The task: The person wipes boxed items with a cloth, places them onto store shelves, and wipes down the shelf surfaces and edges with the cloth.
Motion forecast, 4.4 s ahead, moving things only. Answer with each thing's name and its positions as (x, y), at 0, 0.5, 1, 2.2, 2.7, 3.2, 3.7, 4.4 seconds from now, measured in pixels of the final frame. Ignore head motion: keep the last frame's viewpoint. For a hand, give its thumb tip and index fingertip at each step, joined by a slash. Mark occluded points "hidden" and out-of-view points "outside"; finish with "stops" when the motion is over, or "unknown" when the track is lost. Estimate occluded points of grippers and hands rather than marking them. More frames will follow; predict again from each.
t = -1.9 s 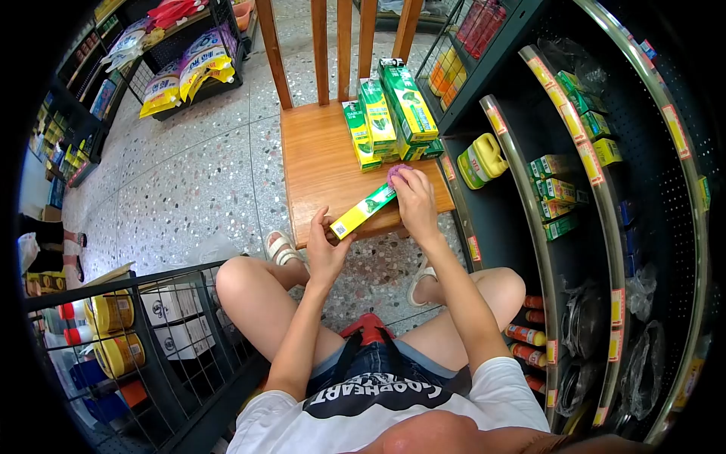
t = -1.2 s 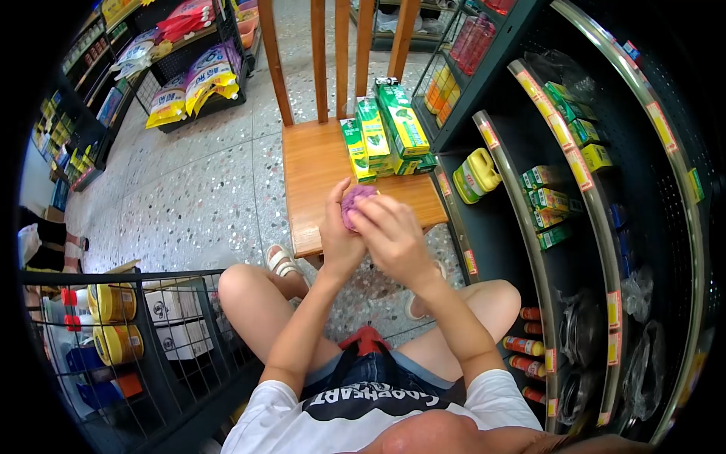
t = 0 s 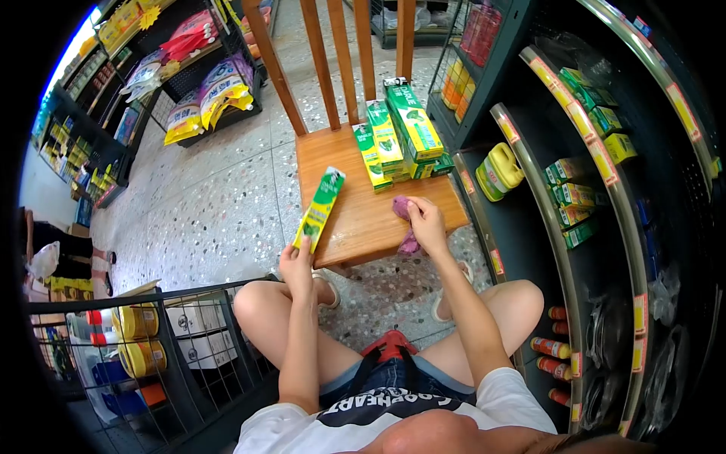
purple cloth: (405, 221) (408, 222) (412, 244) (375, 255) (394, 222) (450, 192) (357, 230) (442, 197)
small green and yellow toothpaste box: (319, 209) (321, 163) stops
large green and yellow Darlie toothpaste box: (413, 119) (413, 119) (415, 115) (408, 231) (408, 234) (396, 223) stops
left hand: (305, 239)/(300, 237) (314, 185)/(319, 189) (454, 156)/(412, 119) (373, 273)/(360, 231) (366, 270)/(347, 222) (352, 255)/(343, 217) (360, 258)/(331, 218) (357, 254)/(335, 219)
right hand: (409, 203)/(406, 199) (412, 204)/(408, 200) (412, 209)/(410, 211) (385, 265)/(382, 253) (397, 238)/(393, 229) (453, 200)/(453, 190) (362, 251)/(356, 236) (444, 206)/(445, 198)

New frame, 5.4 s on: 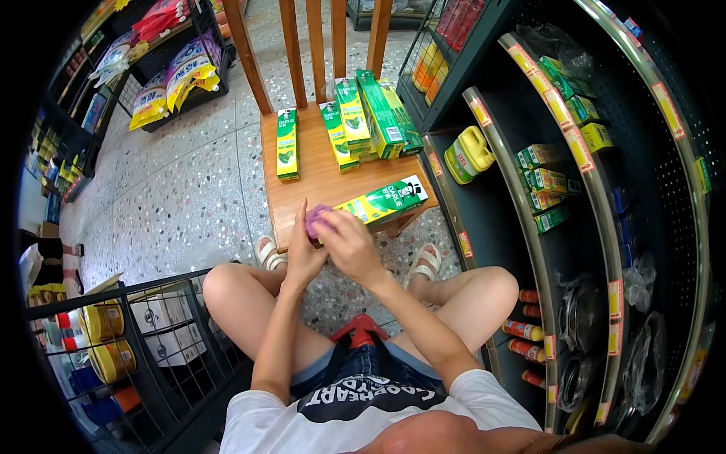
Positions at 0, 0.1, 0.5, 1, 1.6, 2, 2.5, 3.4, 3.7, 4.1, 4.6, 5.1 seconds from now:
purple cloth: (316, 219) (312, 221) (410, 180) (422, 204) (308, 217) (402, 169) (418, 213) (414, 209) (414, 207) (429, 181) (427, 186) (400, 261)
large green and yellow Darlie toothpaste box: (372, 207) (372, 206) (364, 212) (372, 213) (363, 196) (358, 203) (356, 202) (308, 150) stops
dark green and yellow Dalier toothpaste box: (403, 118) (403, 118) (403, 118) (403, 118) (403, 118) (403, 118) (403, 118) (403, 118) (403, 118) (403, 118) (409, 125) (404, 182)
left hand: (333, 239)/(304, 198) (330, 239)/(296, 199) (337, 246)/(302, 199) (335, 241)/(307, 205) (324, 231)/(296, 194) (329, 234)/(299, 197) (324, 234)/(308, 214) (306, 177)/(309, 177) (312, 173)/(303, 167) (396, 199)/(387, 177) (421, 189)/(409, 155) (378, 244)/(364, 214)
right hand: (325, 238)/(319, 223) (318, 241)/(312, 226) (409, 192)/(408, 183) (434, 183)/(433, 177) (314, 239)/(307, 225) (406, 179)/(402, 173) (416, 181)/(411, 178) (413, 188)/(410, 183) (415, 186)/(411, 181) (435, 157)/(439, 147) (429, 166)/(422, 148) (404, 240)/(401, 217)

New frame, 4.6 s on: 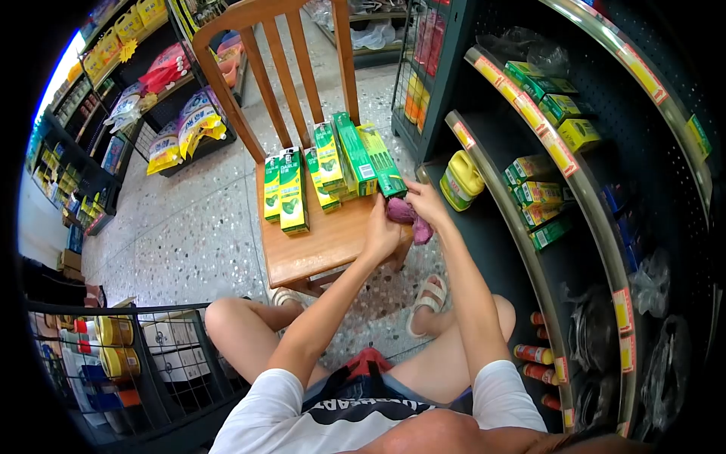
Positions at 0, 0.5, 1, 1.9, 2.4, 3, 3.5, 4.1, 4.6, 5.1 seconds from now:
purple cloth: (407, 218) (380, 292) (356, 266) (380, 206) (394, 223) (348, 228) (387, 227) (293, 256) (389, 206) (365, 223)
dark green and yellow Dalier toothpaste box: (381, 160) (375, 216) (358, 227) (341, 243) (343, 240) (352, 242) (334, 236) (343, 236) (340, 240) (339, 241)
left hand: (397, 222)/(383, 189) (358, 278)/(343, 250) (343, 271)/(314, 239) (314, 279)/(287, 254) (315, 269)/(301, 245) (310, 273)/(301, 252) (297, 272)/(297, 258) (315, 282)/(286, 248) (316, 280)/(298, 256) (314, 276)/(302, 258)
right hand: (407, 198)/(400, 180) (381, 272)/(378, 250) (357, 255)/(359, 246) (383, 215)/(381, 207) (397, 217)/(398, 207) (350, 242)/(345, 233) (392, 214)/(392, 207) (301, 274)/(292, 263) (391, 208)/(390, 200) (370, 230)/(369, 220)

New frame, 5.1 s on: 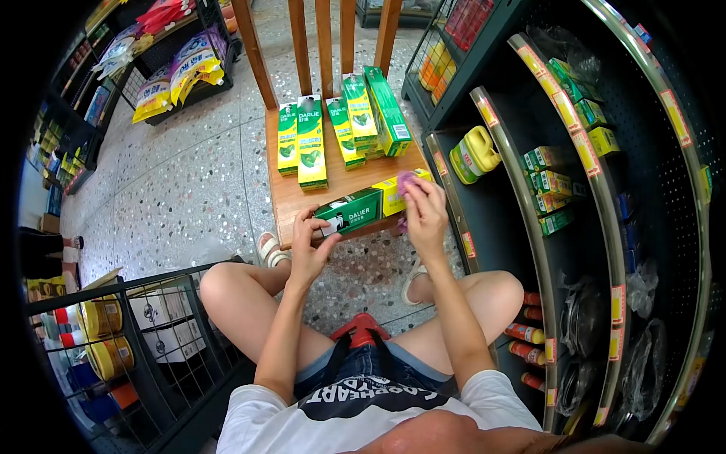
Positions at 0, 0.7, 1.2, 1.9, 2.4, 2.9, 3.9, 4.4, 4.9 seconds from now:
purple cloth: (405, 187) (378, 195) (438, 189) (406, 165) (397, 210) (389, 234) (396, 235) (399, 186) (406, 218)
dark green and yellow Dalier toothpaste box: (373, 203) (378, 208) (369, 211) (382, 200) (312, 217) (313, 223) (308, 147) (312, 130) (310, 131)
large green and yellow Darlie toothpaste box: (388, 109) (388, 109) (388, 109) (388, 109) (388, 109) (388, 109) (388, 109) (390, 109) (405, 147)
left hand: (333, 239)/(323, 218) (335, 236)/(322, 209) (341, 237)/(323, 215) (394, 213)/(350, 154) (264, 241)/(249, 227) (270, 252)/(264, 244) (310, 185)/(314, 183) (313, 167)/(318, 176) (351, 223)/(348, 216)
right hand: (410, 195)/(409, 184) (380, 212)/(376, 201) (445, 188)/(445, 176) (411, 200)/(403, 179) (402, 184)/(397, 178) (385, 211)/(381, 206) (396, 216)/(391, 211) (394, 146)/(417, 127) (415, 191)/(414, 182)

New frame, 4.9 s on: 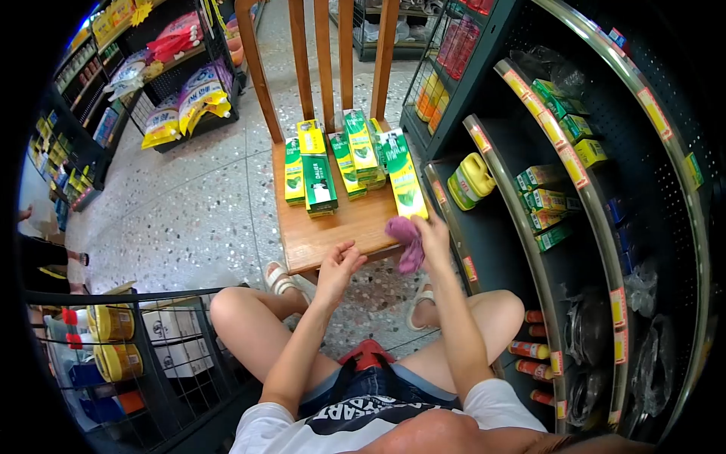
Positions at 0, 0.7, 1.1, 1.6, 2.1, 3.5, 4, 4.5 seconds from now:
purple cloth: (406, 242) (343, 293) (368, 271) (378, 203) (426, 202) (418, 199) (364, 226) (405, 206)
large green and yellow Darlie toothpaste box: (403, 176) (378, 222) (372, 220) (371, 221) (363, 221) (369, 231) (379, 232) (372, 232)
left hand: (355, 248)/(352, 242) (327, 269)/(330, 259) (354, 274)/(329, 244) (355, 264)/(336, 241) (324, 257)/(318, 231) (333, 250)/(323, 240) (347, 263)/(323, 231) (342, 264)/(316, 227)
right hand: (413, 216)/(412, 208) (351, 269)/(357, 256) (377, 257)/(373, 248) (382, 215)/(376, 206) (430, 192)/(429, 183) (421, 207)/(420, 199) (367, 241)/(363, 230) (407, 219)/(403, 211)

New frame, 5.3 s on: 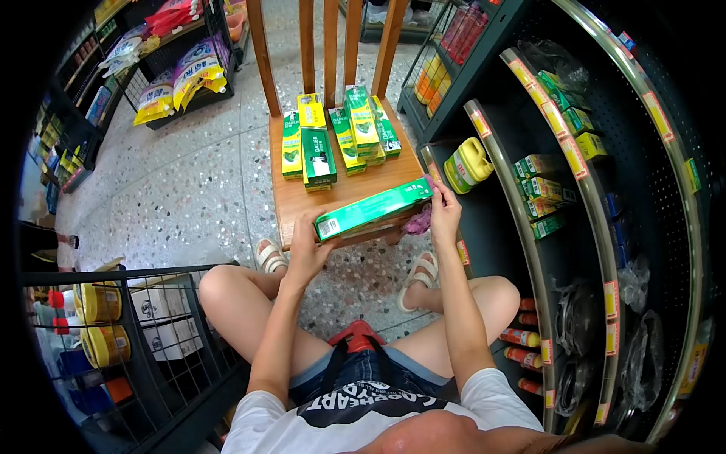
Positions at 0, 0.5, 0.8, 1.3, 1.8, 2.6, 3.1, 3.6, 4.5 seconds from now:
purple cloth: (421, 217) (316, 213) (397, 180) (428, 214) (423, 226) (385, 190) (461, 179) (426, 217) (405, 175)
large green and yellow Darlie toothpaste box: (373, 210) (370, 202) (364, 207) (372, 214) (370, 216) (400, 186) (363, 195) (324, 156) (316, 130)
left hand: (336, 238)/(325, 211) (332, 232)/(311, 200) (332, 235)/(312, 200) (331, 238)/(324, 220) (335, 239)/(322, 221) (393, 206)/(363, 157) (351, 208)/(328, 184) (283, 205)/(288, 197) (305, 173)/(314, 176)
right hand: (435, 188)/(432, 181) (326, 234)/(317, 222) (399, 190)/(396, 181) (442, 190)/(440, 184) (428, 196)/(423, 192) (394, 229)/(384, 206) (466, 191)/(465, 178) (433, 203)/(431, 196) (410, 178)/(408, 168)

